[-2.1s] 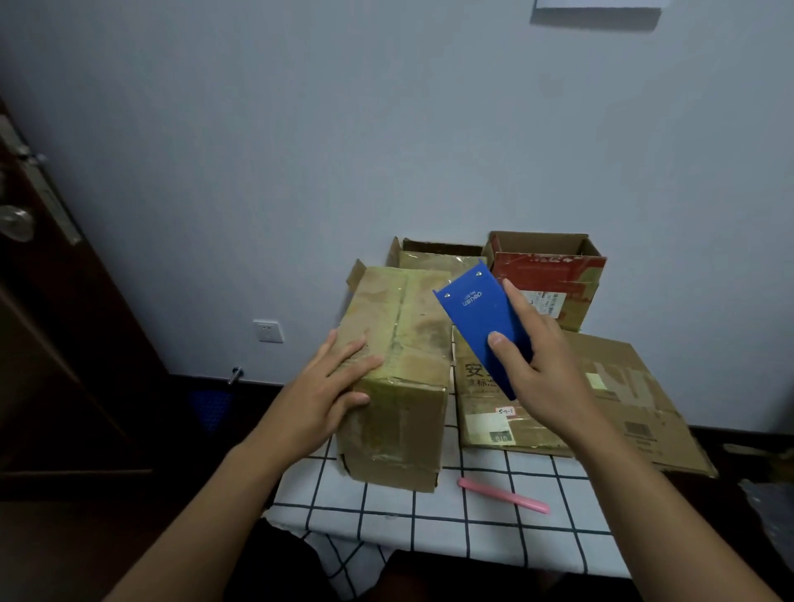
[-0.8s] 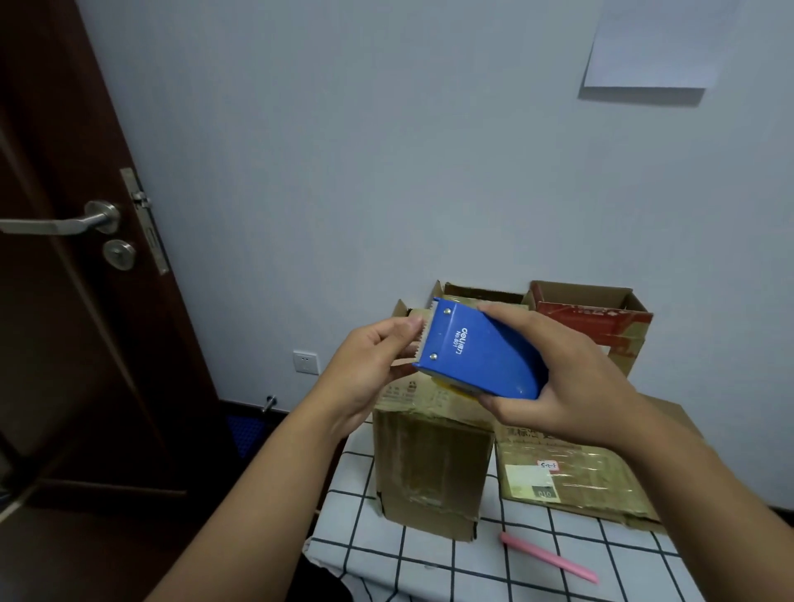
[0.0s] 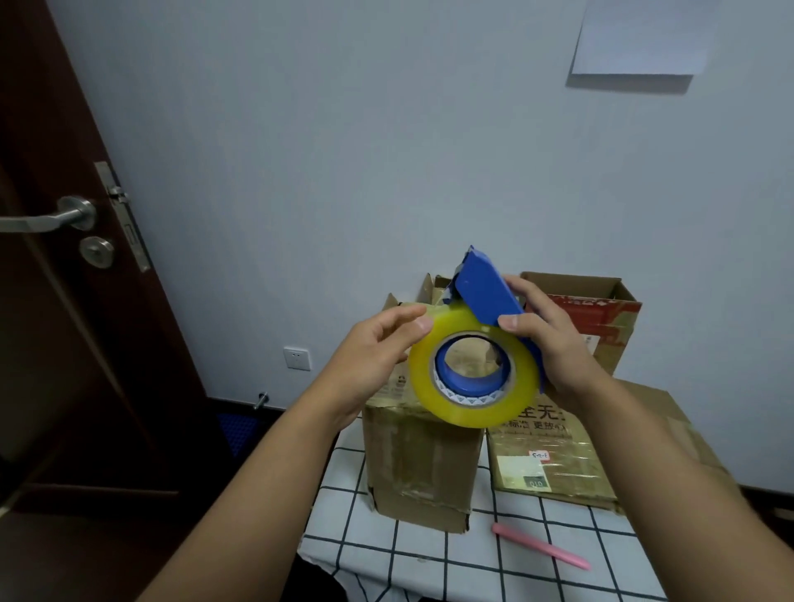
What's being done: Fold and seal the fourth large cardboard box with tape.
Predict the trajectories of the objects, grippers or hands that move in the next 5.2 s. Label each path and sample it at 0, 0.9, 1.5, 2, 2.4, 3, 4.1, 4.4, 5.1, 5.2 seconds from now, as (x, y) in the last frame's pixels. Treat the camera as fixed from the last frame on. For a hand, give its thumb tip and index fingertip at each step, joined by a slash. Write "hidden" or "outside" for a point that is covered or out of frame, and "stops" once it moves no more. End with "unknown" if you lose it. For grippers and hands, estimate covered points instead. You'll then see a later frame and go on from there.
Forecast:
blue tape dispenser with yellowish tape roll: (481, 341) (479, 351) (463, 341) (473, 335) (519, 377) (539, 406) (544, 431) (541, 436) (557, 437) (572, 443)
narrow brown cardboard box with orange tape patches: (422, 428) (422, 428) (422, 428) (422, 428) (422, 428) (422, 428) (422, 428) (434, 418) (441, 411) (441, 413)
left hand: (431, 317)/(432, 304) (417, 311)/(420, 318) (403, 342)/(413, 346) (395, 330)/(397, 331) (367, 344)/(369, 351) (362, 359)/(359, 373) (359, 385)/(348, 378) (373, 412)/(355, 379) (450, 446)/(455, 399) (450, 444)/(455, 400)
right hand: (496, 324)/(485, 280) (493, 338)/(473, 282) (467, 375)/(443, 294) (479, 372)/(452, 290) (506, 393)/(466, 326) (521, 412)/(481, 352) (525, 441)/(484, 378) (531, 448)/(483, 380) (555, 448)/(505, 376) (571, 457)/(519, 385)

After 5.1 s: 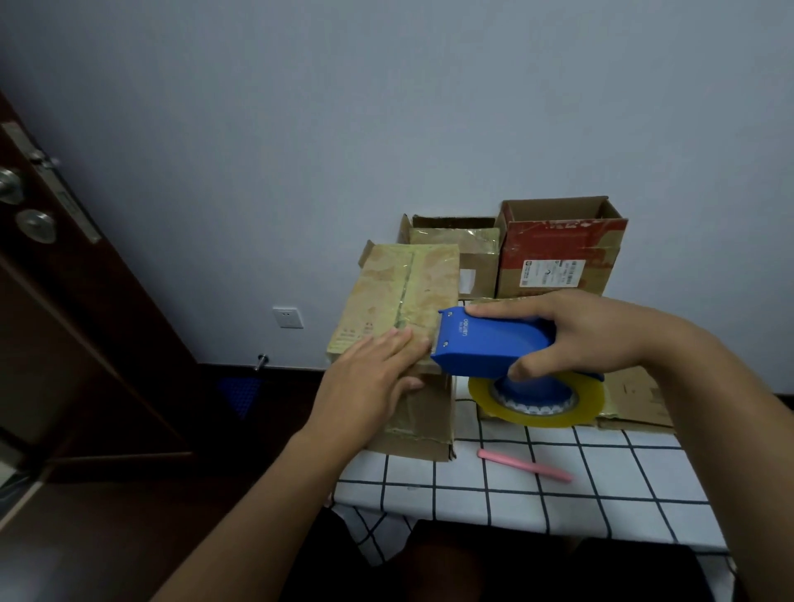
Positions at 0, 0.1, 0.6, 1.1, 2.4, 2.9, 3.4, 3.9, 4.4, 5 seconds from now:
blue tape dispenser with yellowish tape roll: (515, 360) (532, 365) (563, 379) (565, 384) (584, 418) (566, 327) (461, 241) (429, 248) stops
narrow brown cardboard box with orange tape patches: (397, 348) (398, 350) (411, 345) (408, 348) (420, 343) (390, 337) (400, 337) (392, 346) stops
left hand: (420, 382)/(423, 335) (420, 380)/(423, 337) (428, 382)/(432, 340) (429, 383)/(431, 342) (454, 382)/(462, 330) (425, 389)/(439, 359) (450, 352)/(434, 341) (313, 334)/(321, 357) (303, 342)/(316, 334) (355, 351)/(352, 333)
right hand: (512, 371)/(462, 305) (530, 378)/(478, 312) (554, 396)/(513, 329) (563, 401)/(529, 325) (548, 423)/(505, 389) (549, 327)/(548, 255) (453, 234)/(473, 169) (420, 237)/(429, 174) (411, 238)/(419, 176) (409, 242)/(415, 178)

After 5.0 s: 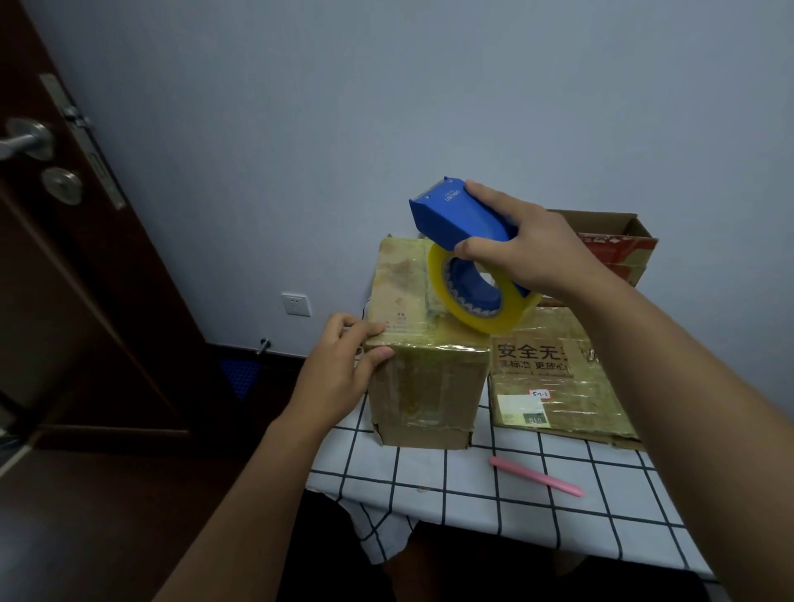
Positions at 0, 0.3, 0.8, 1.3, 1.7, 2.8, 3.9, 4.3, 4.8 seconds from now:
left hand: (387, 347)/(383, 328) (403, 348)/(386, 320) (463, 346)/(440, 344) (475, 357)/(462, 350) (493, 361)/(465, 348) (375, 360)/(375, 332) (412, 389)/(362, 345) (366, 343)/(366, 343) (385, 346)/(372, 324)

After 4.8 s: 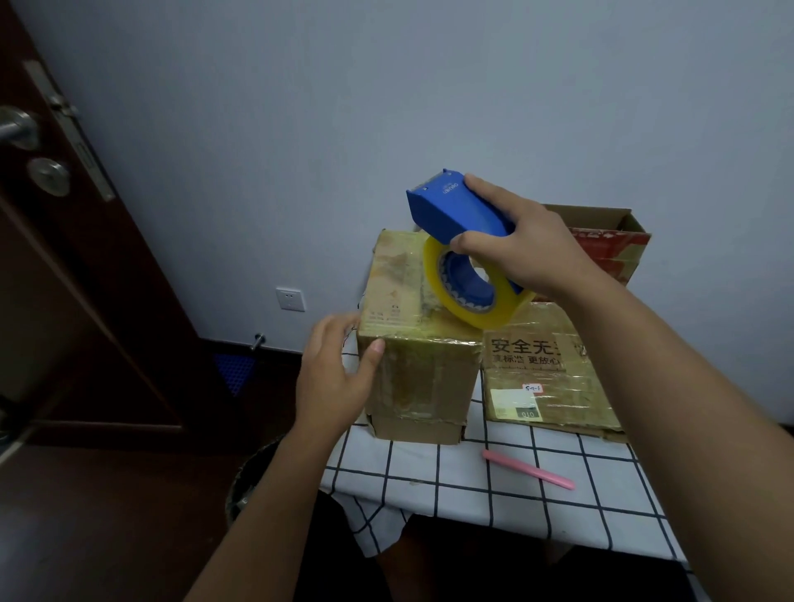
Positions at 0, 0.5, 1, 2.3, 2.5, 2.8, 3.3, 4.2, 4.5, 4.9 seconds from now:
blue tape dispenser with yellowish tape roll: (465, 245) (465, 245) (473, 245) (481, 243) (480, 244) (517, 226) (553, 364) (547, 399) stops
narrow brown cardboard box with orange tape patches: (419, 338) (422, 336) (428, 335) (430, 335) (431, 336) (437, 335) (431, 302) (433, 268) (411, 298) (421, 280)
left hand: (377, 339)/(365, 317) (417, 340)/(416, 331) (452, 345)/(446, 343) (444, 358)/(434, 327) (446, 356)/(435, 333) (449, 359)/(444, 305) (425, 344)/(419, 299) (416, 314)/(356, 249) (356, 221)/(349, 255) (389, 238)/(357, 248)
right hand: (457, 233)/(469, 169) (454, 233)/(467, 170) (460, 236)/(475, 170) (468, 234)/(485, 169) (466, 236)/(481, 169) (501, 210)/(537, 151) (535, 378)/(536, 325) (458, 299)/(481, 252) (447, 337)/(473, 263) (503, 254)/(464, 267)

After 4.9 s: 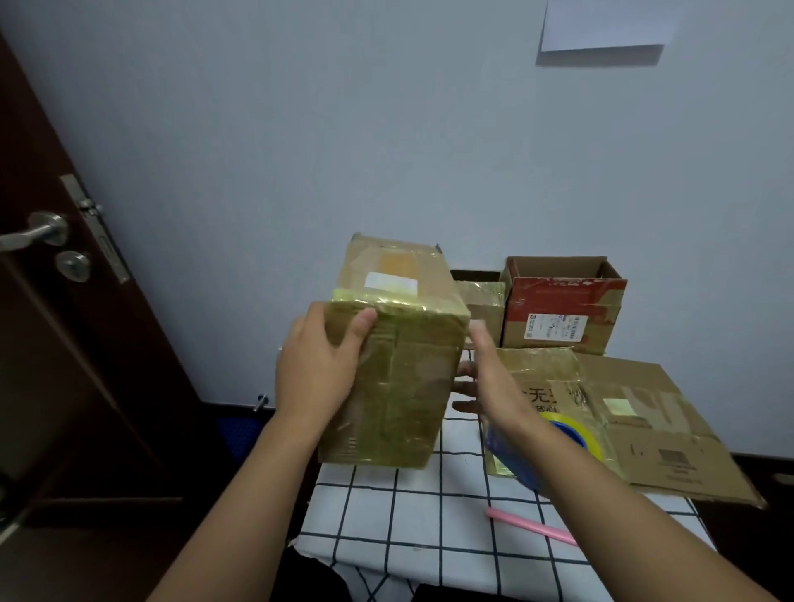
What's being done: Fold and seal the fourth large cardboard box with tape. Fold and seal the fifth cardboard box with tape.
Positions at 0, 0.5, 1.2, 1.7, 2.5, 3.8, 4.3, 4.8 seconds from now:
blue tape dispenser with yellowish tape roll: (552, 447) (552, 447) (552, 447) (552, 447) (552, 447) (580, 446) (673, 536) (663, 549)
narrow brown cardboard box with orange tape patches: (395, 350) (387, 336) (399, 381) (407, 363) (417, 320) stops
left hand: (369, 310)/(344, 318) (368, 372)/(343, 344) (400, 469)/(379, 427) (358, 358)/(316, 330) (377, 345)/(354, 319) (463, 428)/(477, 432) (522, 445)/(511, 428) (551, 452)/(541, 424)
right hand: (471, 318)/(443, 328) (425, 411)/(439, 340) (435, 419)/(448, 390) (401, 429)/(452, 389) (458, 347)/(474, 320) (560, 468)/(555, 415) (654, 563)/(642, 492) (628, 484)/(637, 451)

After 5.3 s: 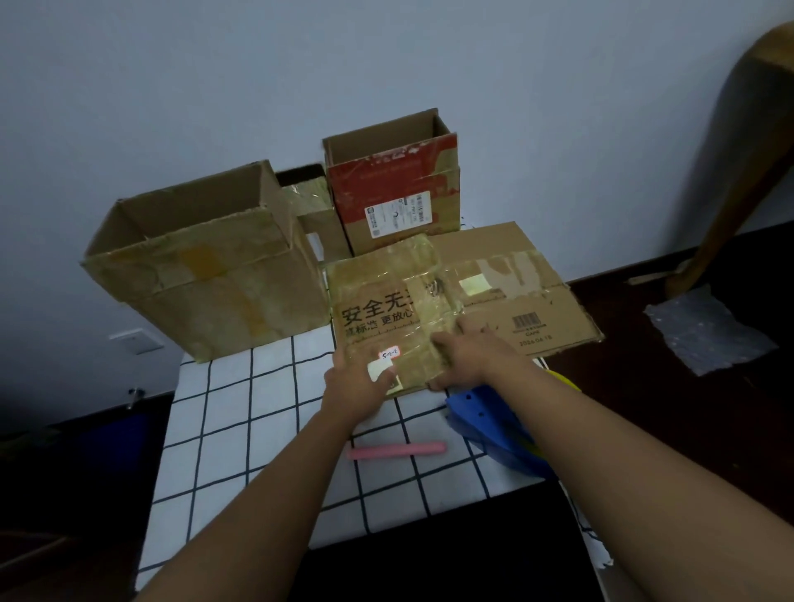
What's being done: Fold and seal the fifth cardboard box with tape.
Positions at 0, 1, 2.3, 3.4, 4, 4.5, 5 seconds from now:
cardboard box with black Chinese print: (455, 304) (456, 226) (256, 309) (223, 384) (220, 406) (234, 402) (229, 402)
left hand: (392, 368)/(375, 342) (408, 279)/(402, 219) (57, 426)/(6, 406) (106, 518)/(23, 503) (56, 515)/outside (20, 529)/(27, 461) (3, 520)/(48, 481)
right hand: (429, 388)/(431, 337) (476, 282)/(484, 255) (325, 309)/(400, 241) (289, 344)/(277, 324) (211, 438)/(246, 349) (222, 436)/(272, 351) (230, 428)/(242, 363)

